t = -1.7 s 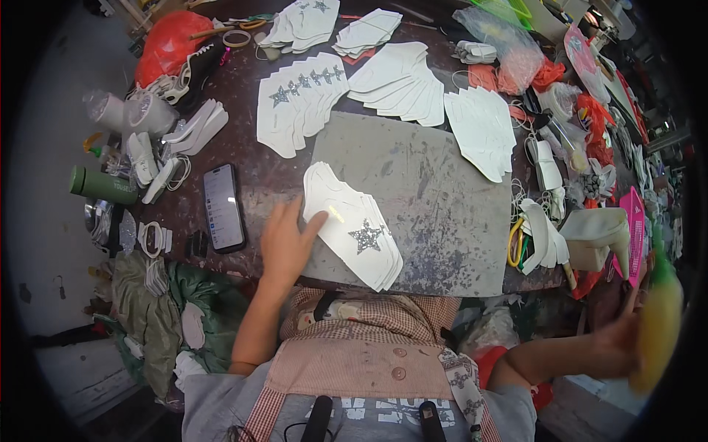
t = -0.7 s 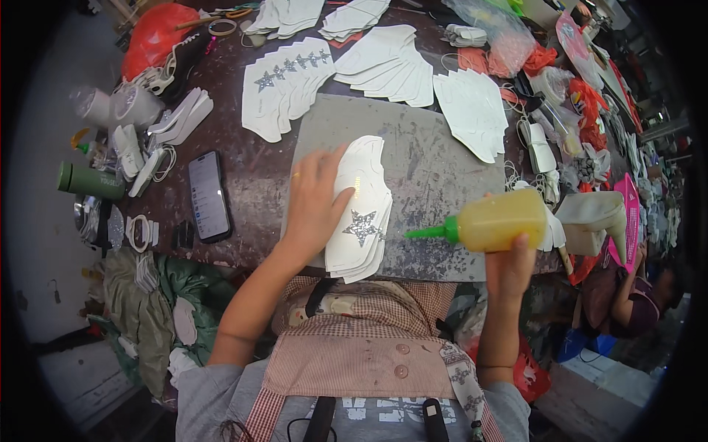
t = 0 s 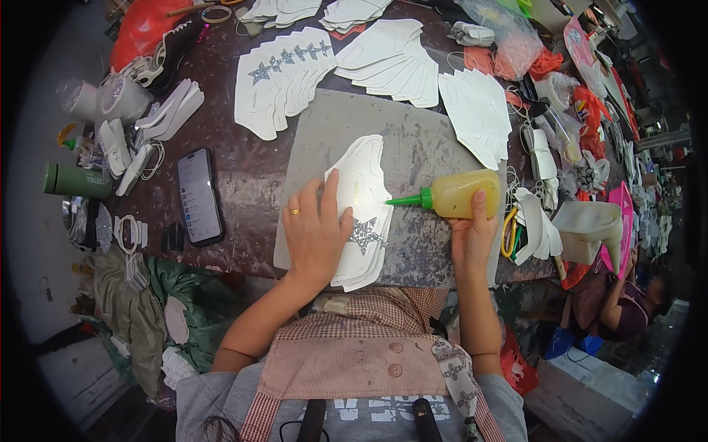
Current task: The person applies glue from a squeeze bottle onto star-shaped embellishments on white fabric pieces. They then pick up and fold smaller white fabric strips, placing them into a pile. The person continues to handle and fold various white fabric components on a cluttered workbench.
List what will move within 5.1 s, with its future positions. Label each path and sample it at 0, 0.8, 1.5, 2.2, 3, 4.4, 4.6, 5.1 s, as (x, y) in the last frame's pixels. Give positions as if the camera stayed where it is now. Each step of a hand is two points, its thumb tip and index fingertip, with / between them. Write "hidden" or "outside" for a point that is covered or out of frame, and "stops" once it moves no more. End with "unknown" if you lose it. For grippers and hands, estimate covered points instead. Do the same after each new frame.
yellow glue squeeze bottle with green nozzle: (462, 194) (460, 194) (448, 219) (472, 248) (441, 266) (468, 215) (467, 209) (458, 195)
white fabric piece with glitter star: (357, 210) (357, 210) (355, 208) (318, 205) (318, 206) (225, 104) stops
left hand: (345, 213)/(329, 173) (351, 226)/(352, 201) (352, 233)/(351, 215) (336, 235)/(326, 227) (339, 240)/(329, 235) (352, 234)/(325, 179) (357, 233)/(331, 178) (355, 234)/(331, 191)
right hand: (481, 191)/(471, 182) (475, 189)/(468, 183) (466, 215)/(457, 206) (491, 249)/(480, 233) (454, 271)/(455, 253) (490, 213)/(480, 200) (490, 206)/(477, 196) (478, 190)/(469, 184)

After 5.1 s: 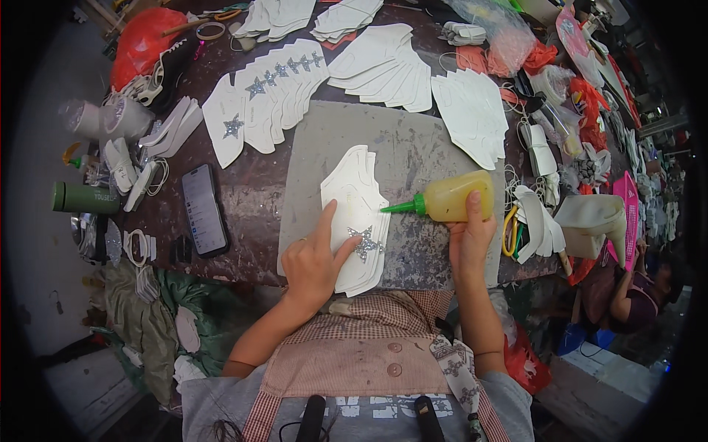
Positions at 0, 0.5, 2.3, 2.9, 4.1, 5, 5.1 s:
yellow glue squeeze bottle with green nozzle: (456, 198) (444, 208) (445, 268) (485, 211) (456, 194) (445, 231) (440, 247)
white fabric piece with glitter star: (352, 221) (351, 219) (326, 213) (212, 126) stops
left hand: (355, 241)/(329, 200) (358, 242)/(339, 203) (342, 250)/(336, 251) (206, 137)/(190, 112) (356, 231)/(324, 188) (358, 230)/(328, 188) (358, 227)/(333, 185)
right hand: (474, 192)/(466, 186) (460, 198)/(456, 191) (453, 276)/(456, 256) (509, 219)/(497, 199) (473, 188)/(466, 183) (455, 229)/(455, 216) (455, 240)/(452, 226)

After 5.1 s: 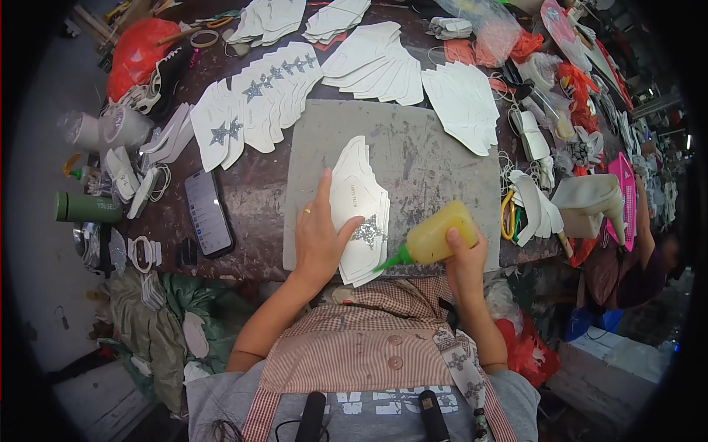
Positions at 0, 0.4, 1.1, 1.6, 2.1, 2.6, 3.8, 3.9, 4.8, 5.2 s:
yellow glue squeeze bottle with green nozzle: (440, 233) (454, 231) (442, 262) (470, 243) (480, 192) (480, 193) (440, 175) (440, 177) (452, 210) (437, 205)
white fabric piece with glitter star: (356, 210) (335, 220) (324, 222) (330, 221) (202, 129) stops
white fabric piece with glitter star: hidden (358, 205) (358, 205) (358, 205) (358, 205) (358, 205) (344, 205) (344, 205) (335, 204) (337, 209)
left hand: (359, 218)/(333, 179) (346, 250)/(341, 227) (352, 259)/(329, 228) (337, 255)/(314, 229) (192, 135)/(181, 121) (305, 206)/(279, 178) (344, 222)/(312, 185) (344, 222)/(313, 184) (336, 221)/(325, 203) (337, 224)/(320, 217)
right hand: (455, 225)/(451, 212) (476, 229)/(470, 212) (456, 260)/(458, 244) (491, 239)/(477, 220) (504, 196)/(488, 175) (503, 197)/(487, 177) (457, 168)/(452, 164) (454, 171)/(450, 166) (470, 204)/(461, 194) (448, 200)/(445, 189)

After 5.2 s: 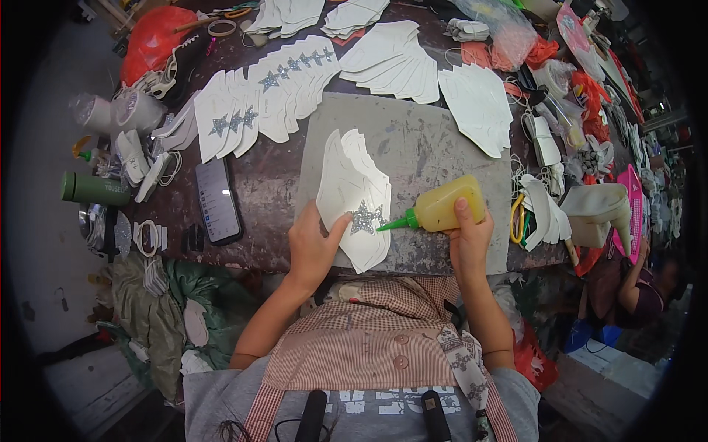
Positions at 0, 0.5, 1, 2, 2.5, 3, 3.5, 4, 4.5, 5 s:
yellow glue squeeze bottle with green nozzle: (448, 204) (457, 235) (448, 250) (493, 206) (471, 199) (458, 177) (453, 196) (454, 233) (448, 213) (445, 239)
white fabric piece with glitter star: (348, 202) (350, 210) (351, 218) (199, 126) (202, 119) stops
white fabric piece with glitter star: (370, 182) (370, 182) (370, 182) (370, 182) (365, 199) (363, 201) (364, 204) (365, 203) (323, 191) (324, 193)
left hand: (348, 218)/(331, 210) (344, 226)/(329, 220) (344, 229)/(331, 225) (201, 121)/(182, 109) (366, 212)/(335, 160) (364, 212)/(331, 170) (365, 213)/(340, 176) (354, 216)/(354, 199) (328, 220)/(316, 208) (328, 222)/(318, 213)
right hand: (459, 199)/(457, 189) (469, 233)/(468, 219) (459, 252)/(463, 234) (516, 215)/(505, 194) (491, 197)/(484, 185) (472, 171)/(468, 167) (464, 191)/(462, 184) (473, 226)/(467, 216) (460, 210)/(458, 199) (450, 244)/(457, 227)

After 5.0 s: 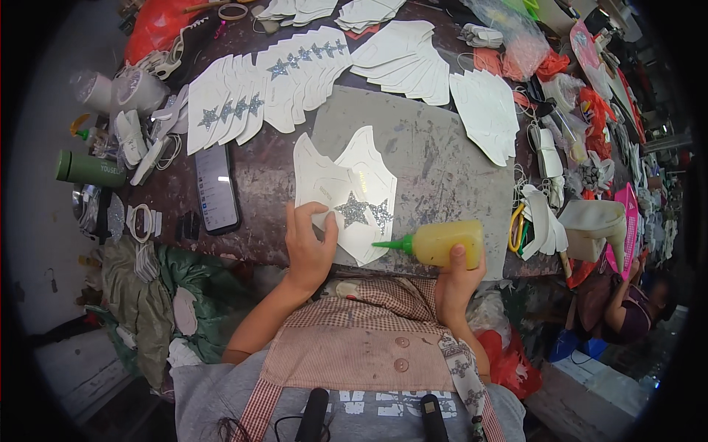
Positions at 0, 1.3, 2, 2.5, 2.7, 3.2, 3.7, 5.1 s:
yellow glue squeeze bottle with green nozzle: (446, 243) (493, 204) (450, 168) (436, 163) (434, 176) (440, 166) (434, 209) (491, 215)
white fabric piece with glitter star: (329, 188) (188, 105) stops
white fabric piece with glitter star: (368, 193) (366, 196) (349, 193) (350, 192) (350, 193) (351, 192) (350, 191) (232, 153)
left hand: (330, 218)/(321, 208) (365, 199)/(330, 160) (350, 220)/(348, 185) (351, 223)/(349, 185) (351, 222)/(349, 185) (352, 220)/(347, 184) (351, 217)/(348, 185) (224, 168)/(195, 141)
right hand: (451, 248)/(458, 232) (519, 207)/(505, 185) (463, 166)/(457, 160) (449, 161)/(446, 157) (447, 171)/(445, 166) (452, 162)/(450, 156) (444, 206)/(444, 194) (509, 218)/(498, 198)

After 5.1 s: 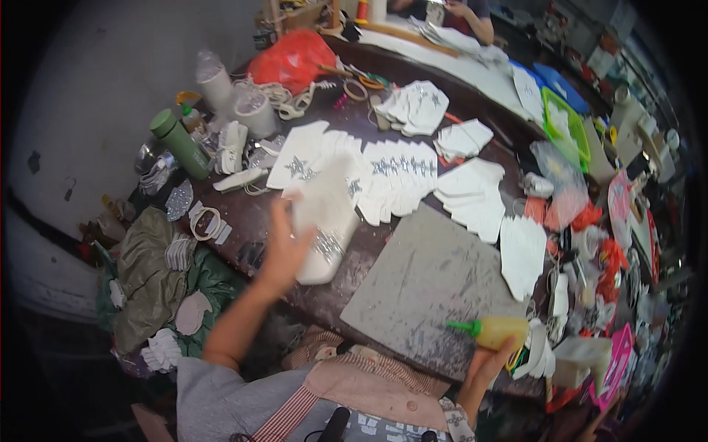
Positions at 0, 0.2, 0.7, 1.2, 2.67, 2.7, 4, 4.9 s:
yellow glue squeeze bottle with green nozzle: (500, 333) (498, 326) (501, 326) (515, 394) (540, 391) (540, 391) hidden hidden
white fabric piece with glitter star: (325, 221) (282, 150) (278, 150) (278, 150) (278, 150) (278, 150) (290, 155) hidden
left hand: (314, 229)/(299, 195) (275, 155)/(274, 119) (353, 250)/(356, 226) (401, 322)/(417, 300) (255, 214)/(255, 205) (254, 214)/(254, 206) (285, 167)/(270, 138) (287, 182)/(291, 166)
right hand: (513, 339)/(508, 322) (512, 333)/(511, 316) (509, 333)/(506, 317) (513, 399)/(502, 380) (469, 312)/(473, 300) (470, 313)/(473, 301) (315, 123)/(328, 117) (313, 125)/(301, 124)

